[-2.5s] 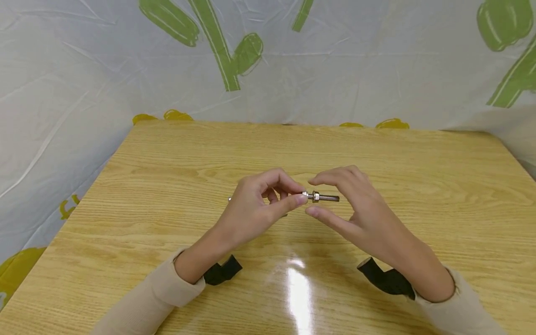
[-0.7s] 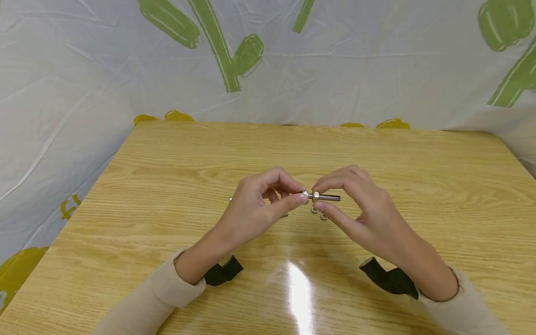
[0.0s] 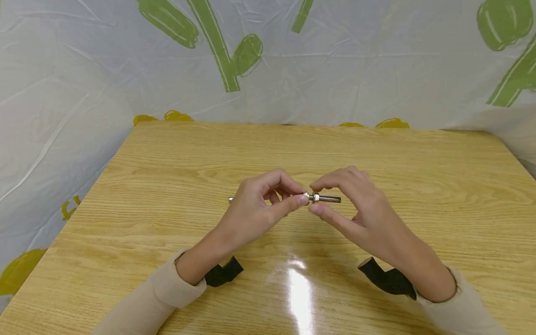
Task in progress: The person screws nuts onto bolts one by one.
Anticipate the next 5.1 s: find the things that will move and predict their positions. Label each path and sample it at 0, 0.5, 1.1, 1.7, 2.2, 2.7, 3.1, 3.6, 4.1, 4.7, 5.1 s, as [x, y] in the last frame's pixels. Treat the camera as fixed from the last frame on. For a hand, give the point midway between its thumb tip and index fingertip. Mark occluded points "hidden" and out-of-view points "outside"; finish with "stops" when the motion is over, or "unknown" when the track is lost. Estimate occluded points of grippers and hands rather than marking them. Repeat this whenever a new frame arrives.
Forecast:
long silver bolt: [322, 198] [321, 197] [321, 199] [321, 199] [322, 200] [320, 199] [321, 198] [309, 199] [320, 197] stops

